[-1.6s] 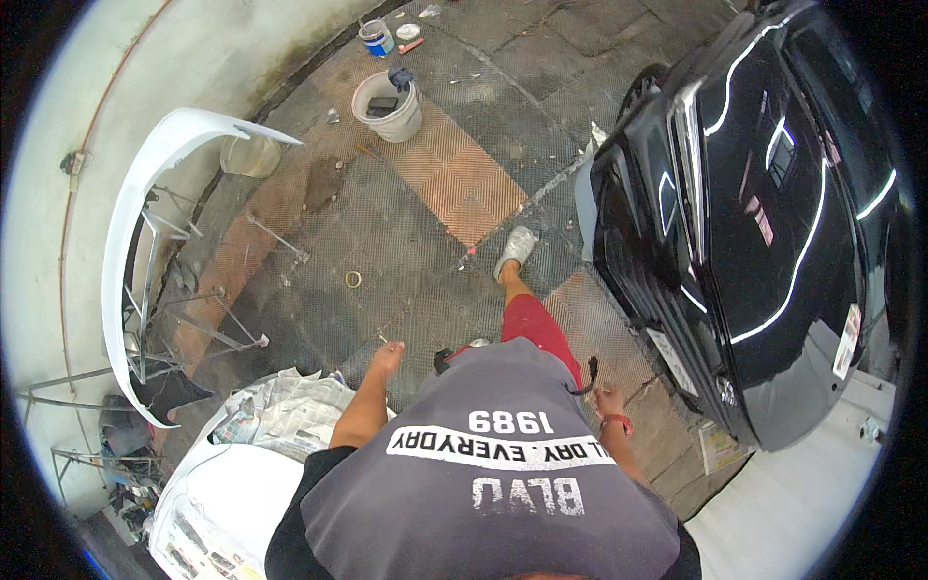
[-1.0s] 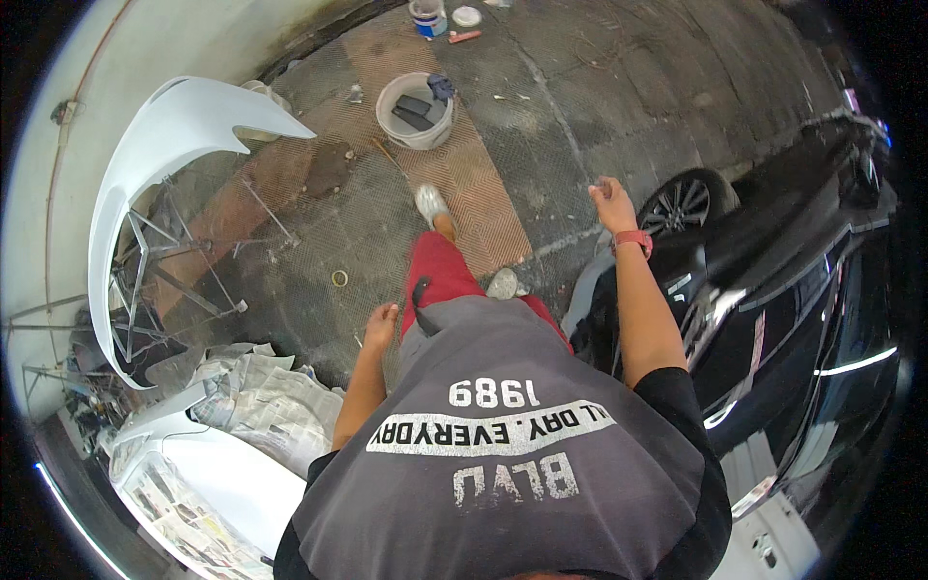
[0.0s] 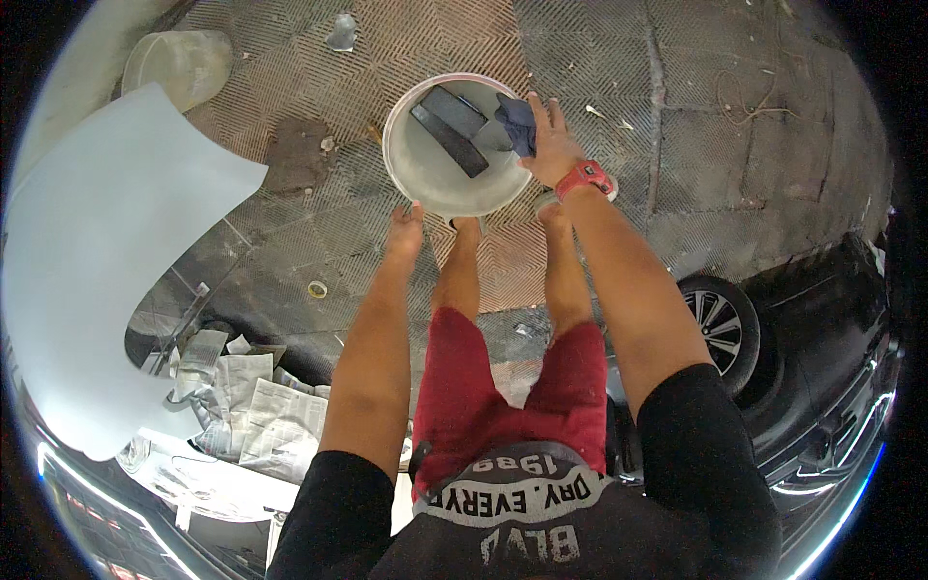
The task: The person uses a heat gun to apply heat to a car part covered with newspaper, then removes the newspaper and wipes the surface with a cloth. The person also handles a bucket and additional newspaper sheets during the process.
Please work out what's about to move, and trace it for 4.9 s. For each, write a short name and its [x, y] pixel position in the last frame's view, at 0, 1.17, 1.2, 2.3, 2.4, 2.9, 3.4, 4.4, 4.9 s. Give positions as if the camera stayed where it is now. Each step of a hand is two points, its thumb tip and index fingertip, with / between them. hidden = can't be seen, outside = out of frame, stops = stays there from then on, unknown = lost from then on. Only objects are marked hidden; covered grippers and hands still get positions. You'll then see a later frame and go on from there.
white plastic bucket: [458, 145] [570, 190] [588, 191] [783, 303] [780, 301] [813, 269] [832, 281] [869, 244] [874, 243]
dark blue cloth: [516, 123] [604, 176] [625, 177] [797, 291] [791, 294] [822, 272] [838, 275] [872, 241] [877, 238]
left hand: [418, 201]/[404, 208] [377, 381]/[374, 386] [390, 382]/[381, 383] unknown
right hand: [527, 155]/[540, 106] [581, 251]/[572, 237] [599, 253]/[592, 236] [791, 332]/[790, 329] [784, 337]/[786, 331] [812, 312]/[816, 305] [834, 303]/[836, 296] [868, 268]/[870, 263] [874, 263]/[875, 258]

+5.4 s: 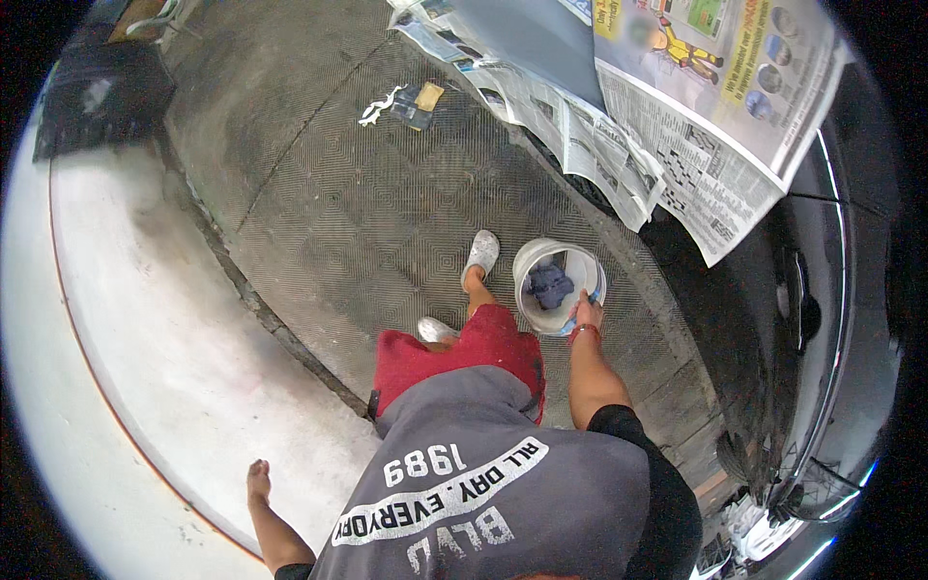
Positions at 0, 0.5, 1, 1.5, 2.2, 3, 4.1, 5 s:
white plastic bucket: [560, 286] [553, 238] [552, 224] stops
dark blue cloth: [548, 284] [547, 232] [540, 226] stops
newspaper sheet with small photos: [612, 167] [612, 167] [612, 167] [591, 190] [408, 135] [295, 129] [337, 103] [334, 130]
large newspaper with yellow cartoon ad: [710, 101] [710, 101] [710, 101] [710, 101] [710, 101] [643, 47] outside outside
left hand: [265, 458]/[259, 457] [226, 415]/[217, 408] [280, 283]/[276, 259] [308, 221]/[312, 202] [362, 125]/[387, 111] [242, 169]/[250, 147] [231, 119]/[245, 114] [233, 102]/[245, 101]
right hand: [580, 285]/[577, 299] [545, 247]/[557, 252] [589, 217]/[624, 220] [569, 181]/[581, 185] [463, 145]/[466, 142] [573, 176]/[584, 171] [567, 28]/[591, 24] [358, 61]/[367, 56]

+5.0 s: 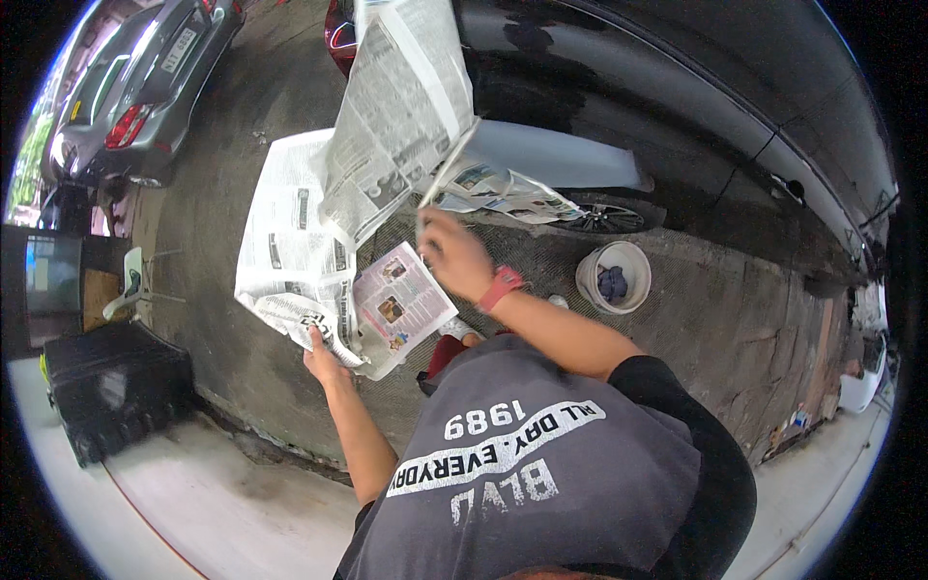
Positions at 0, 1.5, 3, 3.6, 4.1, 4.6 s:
newspaper sheet with small photos: [399, 304] [405, 317] [386, 343] [380, 418] [390, 460] [386, 452]
large newspaper with yellow cartoon ad: [345, 188] [373, 260] [425, 356] [335, 371] [340, 415] [341, 411]
long crumpled newspaper strip: [500, 193] [397, 137] [502, 302] [363, 287] [331, 356] [338, 377]
left hand: [312, 324]/[315, 320] [370, 352]/[359, 344] [433, 350]/[450, 294] [347, 413]/[338, 402] [383, 465]/[377, 471] [387, 460]/[379, 466]
right hand: [428, 244]/[432, 238] [386, 109]/[387, 101] [445, 324]/[447, 319] [403, 241]/[404, 230] [523, 196]/[529, 194] [503, 190]/[523, 184]

